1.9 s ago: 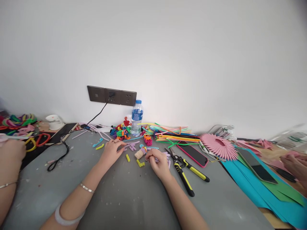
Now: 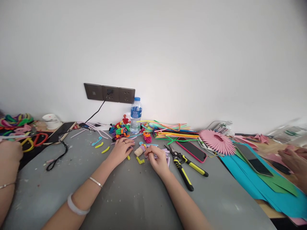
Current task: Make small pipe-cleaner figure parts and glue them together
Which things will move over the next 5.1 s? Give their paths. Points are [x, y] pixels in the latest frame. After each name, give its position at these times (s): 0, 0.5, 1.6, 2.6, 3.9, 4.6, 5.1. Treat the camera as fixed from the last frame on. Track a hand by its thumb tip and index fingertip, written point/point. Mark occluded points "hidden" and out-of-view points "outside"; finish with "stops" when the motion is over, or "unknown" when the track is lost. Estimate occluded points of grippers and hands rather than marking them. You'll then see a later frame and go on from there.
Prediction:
folded lilac pipe-cleaner piece: hidden hidden [129, 143] [139, 154] stops
left hand: [132, 148]/[135, 145] [129, 147]/[131, 149] [129, 142]/[131, 141] [140, 154]/[138, 155] [139, 155]/[139, 158] stops
right hand: [151, 152]/[146, 157] [151, 153]/[146, 157] [153, 152]/[147, 156] [140, 157]/[138, 152] stops

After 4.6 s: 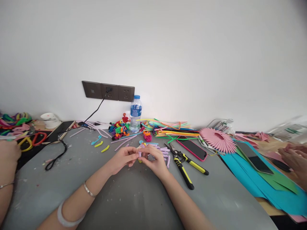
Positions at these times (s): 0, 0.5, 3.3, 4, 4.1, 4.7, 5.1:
pink hot glue gun: hidden hidden [142, 134] [148, 159] stops
folded lilac pipe-cleaner piece: [140, 155] [140, 154] hidden [126, 142] stops
left hand: [141, 155]/[138, 157] [141, 155]/[139, 157] [129, 140]/[127, 143] [126, 143]/[125, 145] [126, 144]/[126, 146] [125, 144]/[125, 145] [124, 143]/[125, 144]
right hand: [139, 157]/[138, 152] [139, 158]/[137, 152] [129, 144]/[131, 142] [143, 166]/[136, 171] [142, 166]/[136, 168] stops

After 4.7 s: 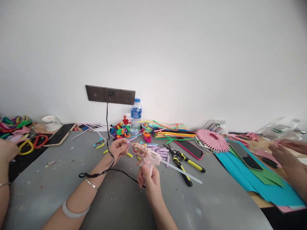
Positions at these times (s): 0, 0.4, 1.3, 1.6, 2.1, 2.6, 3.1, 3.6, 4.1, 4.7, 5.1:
pink hot glue gun: [150, 157] [149, 157] [87, 130] [69, 151] [76, 155] stops
folded lilac pipe-cleaner piece: [128, 142] [127, 142] [133, 144] [133, 143] [127, 137] [121, 134] [122, 134] [123, 134] [130, 141] [133, 143] [131, 141]
folded lilac pipe-cleaner piece: hidden hidden hidden hidden [127, 148] [127, 148] [131, 145] [134, 143] [138, 140] [136, 143] [137, 141]
left hand: [128, 144]/[128, 146] [127, 143]/[127, 144] [130, 138]/[129, 143] [134, 143]/[132, 146] [128, 137]/[126, 140] [123, 134]/[121, 136] [123, 135]/[122, 136] [123, 135]/[122, 137] [132, 141]/[129, 143] stops
right hand: [144, 163]/[138, 167] [143, 163]/[138, 168] [84, 137]/[86, 134] [72, 167]/[80, 143] [81, 171]/[84, 165] [144, 144]/[142, 145] [126, 150]/[124, 150] [125, 144]/[125, 144] [137, 140]/[138, 140] [136, 143]/[136, 142] [138, 142]/[138, 141]

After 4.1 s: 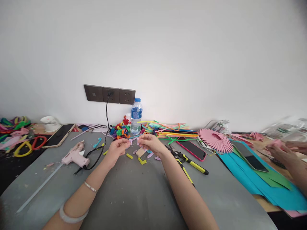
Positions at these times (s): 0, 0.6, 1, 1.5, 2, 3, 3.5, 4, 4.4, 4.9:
right hand: [137, 141]/[138, 141] [136, 144]/[136, 144] [138, 144]/[138, 142] [139, 143]/[138, 140] [138, 144]/[136, 138] [134, 143]/[134, 142] [134, 143]/[134, 142] [133, 143]/[133, 143] [136, 140]/[134, 140] [130, 146]/[131, 147]

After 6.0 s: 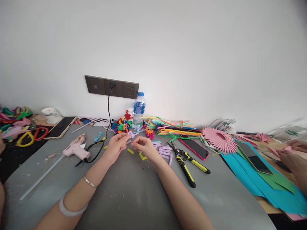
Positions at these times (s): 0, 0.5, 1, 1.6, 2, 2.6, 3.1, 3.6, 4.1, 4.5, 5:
folded lilac pipe-cleaner piece: [130, 134] [133, 137] stops
folded lilac pipe-cleaner piece: [132, 135] [135, 138] stops
right hand: [131, 143]/[134, 145] [140, 135]/[139, 136] [136, 138]/[137, 140] stops

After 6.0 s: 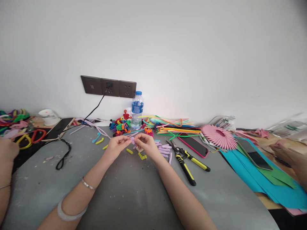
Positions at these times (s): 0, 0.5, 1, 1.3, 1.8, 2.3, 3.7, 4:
folded lilac pipe-cleaner piece: [132, 140] [132, 141] [132, 140] [132, 140] [131, 138] [132, 139] [128, 137] [126, 136]
folded lilac pipe-cleaner piece: [133, 141] [134, 141] [133, 141] [133, 141] [133, 139] [133, 140] [130, 137] [128, 136]
left hand: [131, 140]/[130, 143] [131, 140]/[130, 143] [131, 140]/[130, 143] [131, 140]/[130, 143] [132, 139]/[130, 141] [131, 139]/[130, 142] [129, 136]/[126, 139] [127, 134]/[125, 138]
right hand: [133, 139]/[136, 141] [133, 139]/[136, 142] [133, 139]/[136, 143] [133, 139]/[136, 142] [134, 137]/[135, 140] [134, 138]/[135, 142] [152, 129]/[145, 143] [130, 147]/[132, 146]

